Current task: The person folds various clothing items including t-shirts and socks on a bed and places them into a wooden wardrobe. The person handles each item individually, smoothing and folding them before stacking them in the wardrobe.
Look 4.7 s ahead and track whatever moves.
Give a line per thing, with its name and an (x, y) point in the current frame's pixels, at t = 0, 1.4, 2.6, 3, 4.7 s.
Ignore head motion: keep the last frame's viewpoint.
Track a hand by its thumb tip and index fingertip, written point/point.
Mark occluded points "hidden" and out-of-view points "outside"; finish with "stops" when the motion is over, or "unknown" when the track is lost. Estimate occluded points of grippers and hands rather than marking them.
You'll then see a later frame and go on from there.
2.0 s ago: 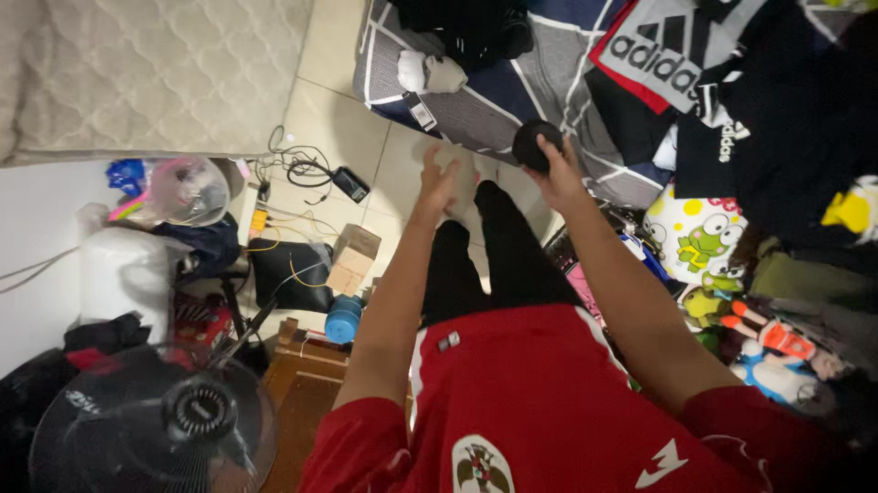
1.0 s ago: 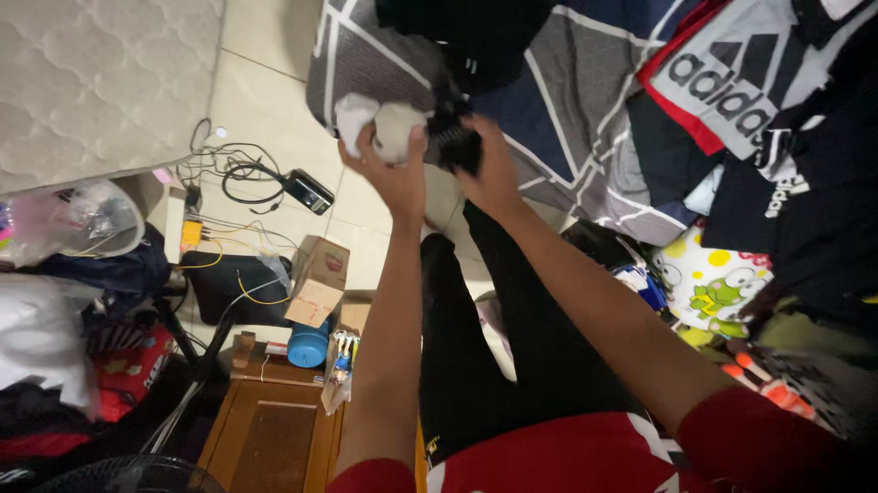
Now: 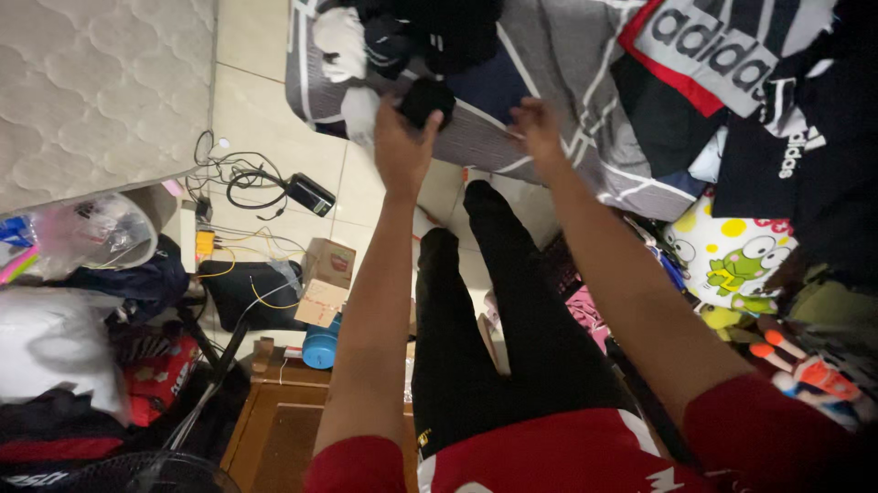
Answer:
rolled black socks: (425, 103) (447, 90) stops
rolled white socks: (361, 115) (401, 105) stops
left hand: (434, 115)/(384, 92) (576, 164)/(568, 163) (643, 46)/(619, 43) outside unknown
right hand: (519, 110)/(524, 99) (660, 205)/(658, 195) outside outside unknown

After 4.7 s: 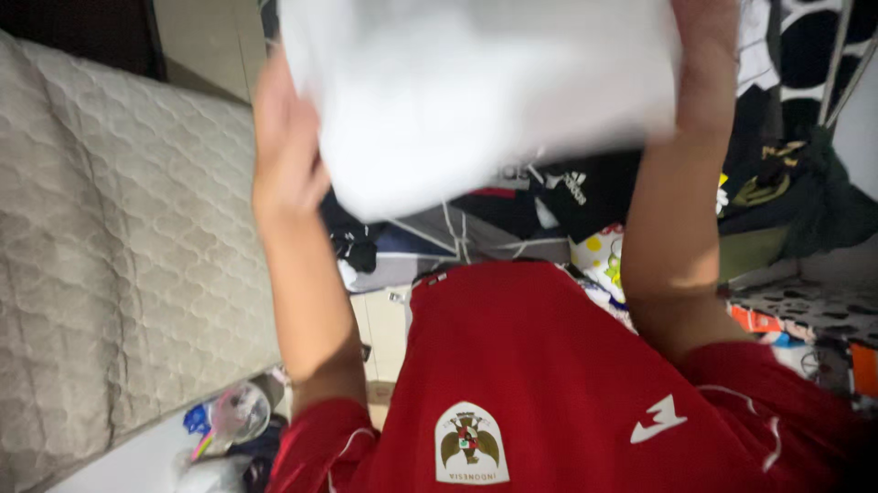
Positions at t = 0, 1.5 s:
white t-shirt: (473, 89) (429, 98)
left hand: (306, 98)/(317, 59) (295, 43)/outside

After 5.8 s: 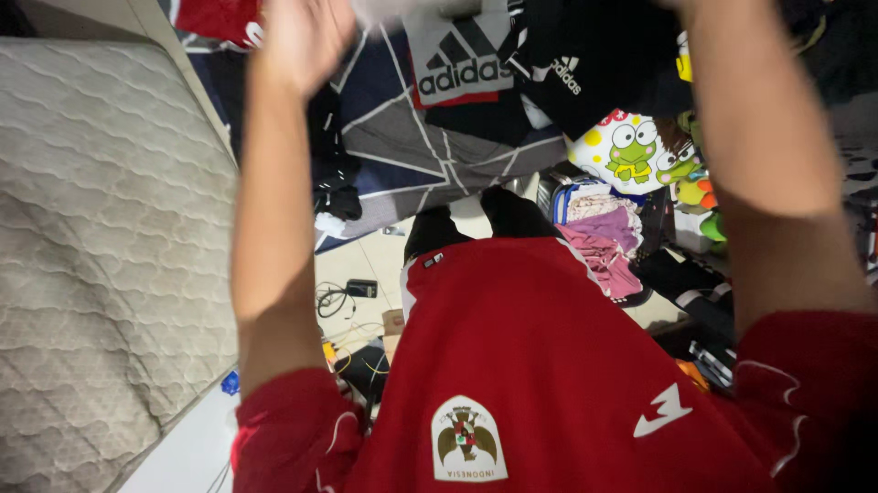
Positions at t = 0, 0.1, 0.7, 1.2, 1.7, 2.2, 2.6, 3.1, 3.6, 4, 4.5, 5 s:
white t-shirt: (412, 7) (473, 47) (453, 96) (441, 56) (443, 52) (438, 62) (416, 133) (410, 129) (371, 79) (390, 92) (415, 67) (450, 66)
black adidas t-shirt: (583, 66) (583, 66) (583, 66) (583, 66) (583, 66) (583, 66) (583, 66) (583, 66) (583, 66) (583, 66) (599, 73) (601, 71)
left hand: (356, 16)/outside (388, 74)/(411, 60) (435, 168)/(446, 176) (428, 98)/(417, 100) (427, 133)/(424, 138) (414, 133)/(416, 133) (396, 185)/(387, 180) (394, 126)/(388, 117) (367, 107)/(345, 85) (404, 166)/(399, 138) (460, 106)/(452, 95) (565, 63)/(563, 36)

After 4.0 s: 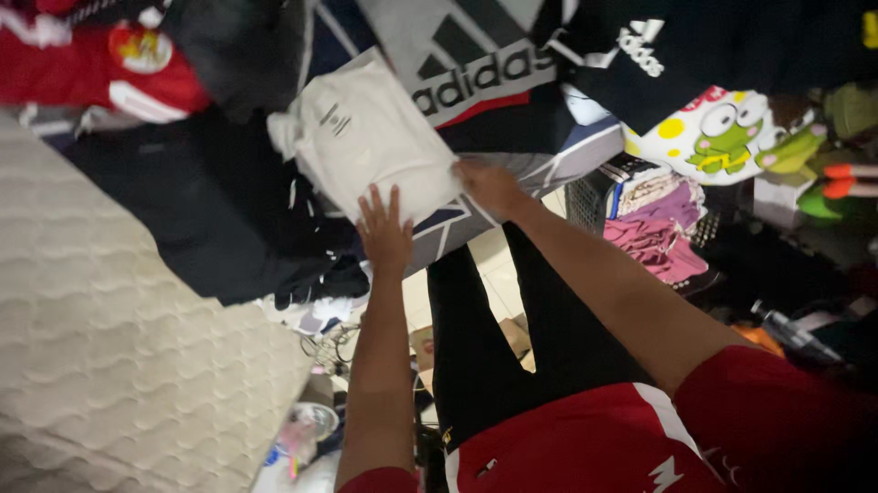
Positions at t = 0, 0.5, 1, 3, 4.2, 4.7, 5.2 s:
white t-shirt: (370, 141) (404, 132) (436, 135) stops
black adidas t-shirt: (658, 48) (677, 33) (676, 31) (700, 14) hidden hidden hidden
stack of blue and grey underwear: hidden hidden hidden hidden outside (773, 69) (819, 118)
left hand: (410, 222)/(394, 188) (486, 146)/(469, 129) (664, 55)/(660, 6) (682, 54)/outside outside outside outside
right hand: (462, 178)/(457, 163) (662, 2)/outside (755, 47)/(763, 46) outside (775, 9)/outside outside outside

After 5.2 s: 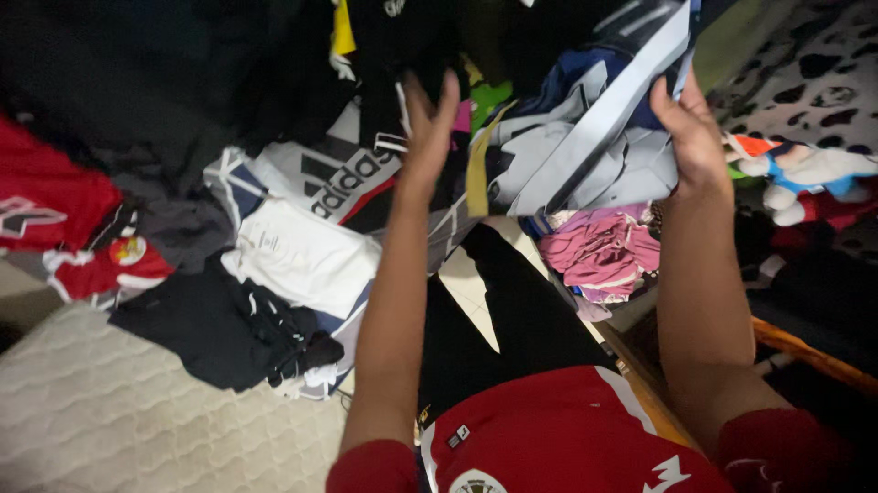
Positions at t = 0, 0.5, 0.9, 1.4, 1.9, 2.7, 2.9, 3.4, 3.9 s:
black adidas t-shirt: hidden hidden hidden hidden hidden (439, 107) (441, 111) (511, 182) (808, 433)
stack of blue and grey underwear: (583, 137) (488, 219) (520, 141) (644, 12) stops
left hand: (454, 82)/(437, 72) (421, 215)/(412, 194) (398, 181)/(383, 137) (368, 180)/(373, 165) (376, 157)/(391, 148) (407, 142)/(383, 136) (398, 84)/(382, 78) (440, 204)/(438, 196) (747, 390)/(741, 368)
right hand: (651, 83)/(656, 39) (551, 206)/(549, 177) (610, 142)/(627, 109) (513, 117)/(521, 102) (426, 19)/(429, 28) (495, 124)/(521, 107) (488, 78)/(513, 69) (579, 214)/(589, 200) outside/(801, 491)

